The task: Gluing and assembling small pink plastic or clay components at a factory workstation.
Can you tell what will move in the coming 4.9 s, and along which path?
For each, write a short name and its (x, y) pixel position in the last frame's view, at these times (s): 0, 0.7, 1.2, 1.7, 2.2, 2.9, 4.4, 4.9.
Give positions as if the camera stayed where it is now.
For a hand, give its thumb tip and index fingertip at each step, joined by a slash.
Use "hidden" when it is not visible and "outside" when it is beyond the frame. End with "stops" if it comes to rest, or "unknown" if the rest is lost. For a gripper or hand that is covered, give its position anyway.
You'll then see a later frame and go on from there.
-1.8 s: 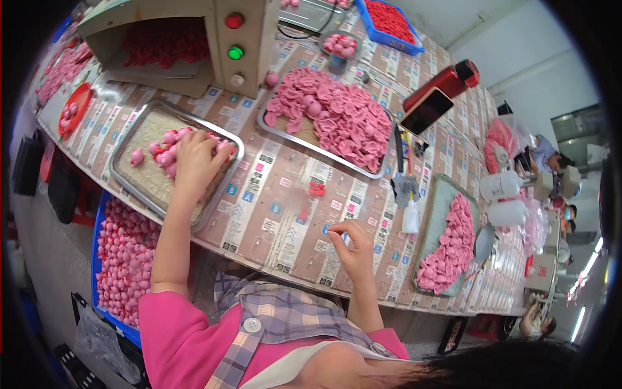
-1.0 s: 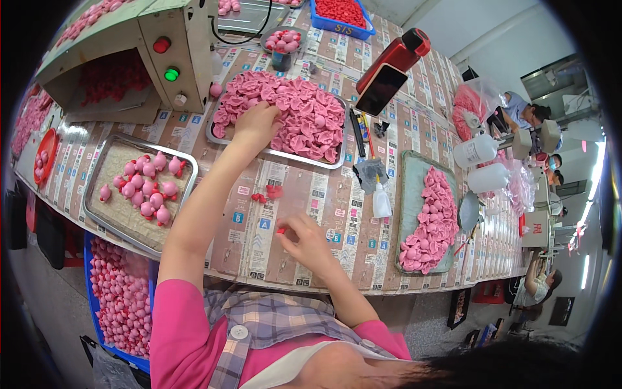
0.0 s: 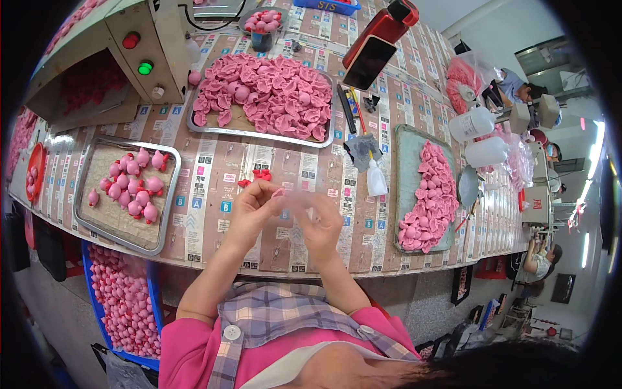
pink plastic half shell: (279, 194) (283, 211) (285, 213) (286, 210) hidden hidden (293, 215) (291, 213)
left hand: (283, 197)/(280, 190) (285, 212)/(287, 203) (285, 212)/(287, 206) (286, 210)/(286, 201) (288, 209)/(282, 204) (289, 207)/(284, 204) (291, 213)/(302, 211) (299, 223)/(286, 215)
right hand: (298, 203)/(298, 193) (297, 218)/(293, 201) (299, 218)/(294, 204) (296, 212)/(293, 198) (298, 213)/(295, 200) (296, 210)/(294, 196) (304, 220)/(301, 209) (308, 210)/(296, 203)

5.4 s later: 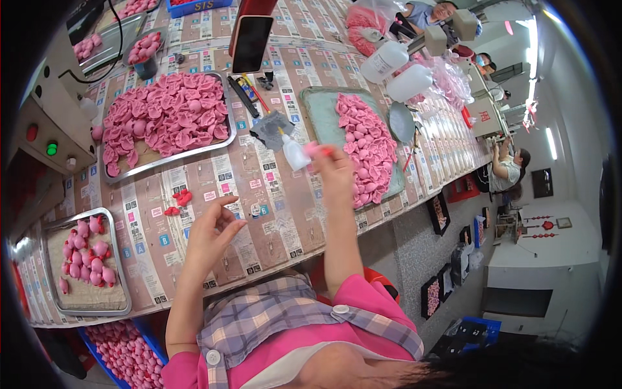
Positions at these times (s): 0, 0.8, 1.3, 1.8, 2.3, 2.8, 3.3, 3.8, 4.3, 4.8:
small red plastic feet piece: (326, 152) (243, 197) (237, 211) (232, 205) (228, 215) (225, 225) hidden hidden hidden hidden
pink plastic half shell: hidden hidden hidden (191, 210) (209, 227) (216, 231) (219, 226) stops
left hand: (240, 220)/(233, 203) (180, 208)/(171, 198) (145, 152)/(138, 148) (186, 208)/(189, 199) (210, 233)/(208, 222) (219, 241)/(213, 228) (224, 235)/(218, 225) (221, 231)/(213, 222) (215, 229)/(208, 216) (212, 234)/(210, 223)
right hand: (313, 154)/(312, 150) (244, 202)/(233, 193) (237, 214)/(229, 203) (232, 212)/(226, 196) (222, 225)/(216, 208) (230, 229)/(220, 215) (230, 229)/(223, 217) (225, 229)/(220, 217) (229, 225)/(218, 208) (229, 227)/(219, 213)

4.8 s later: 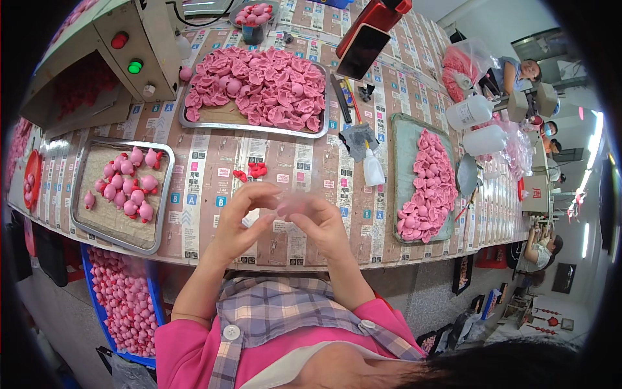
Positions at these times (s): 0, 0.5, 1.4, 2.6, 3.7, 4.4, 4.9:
white squeeze glue bottle: (373, 169) (373, 169) (370, 167) (369, 200) (330, 224) (334, 222) (339, 218)
small red plastic feet piece: hidden hidden (263, 201) (266, 208) (274, 217) stops
pink plastic half shell: (285, 208) (287, 211) (267, 190) (270, 200) (278, 207) stops
left hand: (278, 215)/(282, 204) (283, 216)/(286, 205) (274, 207)/(269, 175) (275, 219)/(273, 185) (284, 225)/(280, 195) stops
right hand: (295, 214)/(290, 197) (290, 217)/(292, 204) (369, 169)/(383, 162) (377, 213)/(379, 187) (313, 238)/(341, 208) (320, 238)/(347, 206) (323, 231)/(352, 203)

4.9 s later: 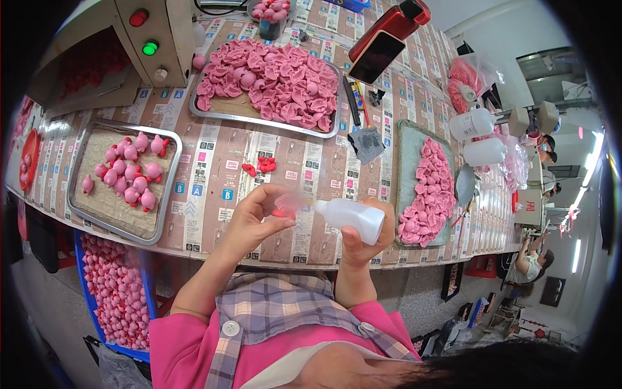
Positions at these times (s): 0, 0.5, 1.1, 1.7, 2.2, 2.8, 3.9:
white squeeze glue bottle: (352, 218) (350, 217) (352, 221) (352, 227) (345, 227) (335, 225) (382, 175)
pink plastic half shell: (287, 203) hidden hidden hidden hidden (285, 200) (268, 191)
right hand: (336, 229)/(363, 204) (339, 231)/(363, 204) (334, 231)/(366, 206) (339, 244)/(364, 212) (331, 238)/(357, 211) (316, 237)/(345, 208) (401, 173)/(411, 166)

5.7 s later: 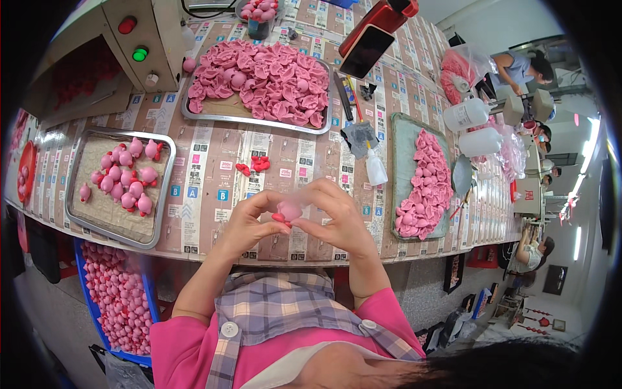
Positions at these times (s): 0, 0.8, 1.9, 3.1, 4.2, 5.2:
small red plastic feet piece: (281, 219) hidden hidden hidden (271, 199) hidden
pink plastic half shell: (286, 211) (284, 202) (273, 190) (274, 200) (283, 200) (240, 187)
pink plastic half shell: (291, 208) (287, 200) (275, 188) (275, 198) (285, 198) (242, 184)
left hand: (289, 231)/(287, 200) (286, 213)/(285, 186) (262, 199)/(281, 189) (257, 202)/(281, 186) (287, 211)/(282, 188) (242, 191)/(235, 176)
right hand: (297, 221)/(296, 197) (290, 213)/(298, 183) (275, 201)/(282, 185) (272, 213)/(283, 197) (290, 211)/(292, 187) (282, 207)/(285, 184)

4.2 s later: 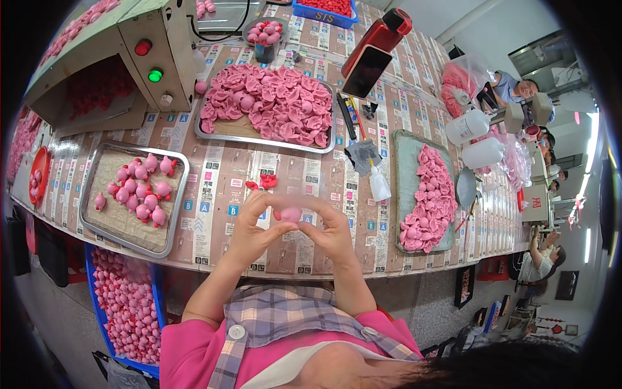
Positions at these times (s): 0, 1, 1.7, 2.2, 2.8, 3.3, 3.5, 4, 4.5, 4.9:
small red plastic feet piece: (278, 214) hidden (134, 237) stops
pink plastic half shell: (290, 215) (249, 203) (132, 230) stops
pink plastic half shell: (292, 213) (251, 200) (132, 228) stops
small red plastic feet piece: (252, 185) (252, 185) (252, 185) (273, 200) (302, 221) (299, 219) (299, 210) hidden hidden hidden
pink plastic half shell: hidden hidden hidden hidden (256, 130) (280, 203) (274, 203) (285, 205) (289, 215) (289, 210)
left hand: (294, 225)/(288, 204) (251, 207)/(245, 192) (120, 201)/(111, 198) (265, 122)/(259, 116) (263, 139)/(257, 140) (279, 203)/(278, 188) (275, 206)/(274, 197) (284, 209)/(282, 202) (289, 219)/(290, 210) (290, 218)/(291, 204)
right hand: (296, 225)/(297, 203) (289, 222)/(292, 201) (282, 204)/(282, 191) (271, 205)/(268, 197) (306, 216)/(302, 210) (305, 213)/(297, 204) (303, 210)/(300, 194) (299, 213)/(296, 196) stops

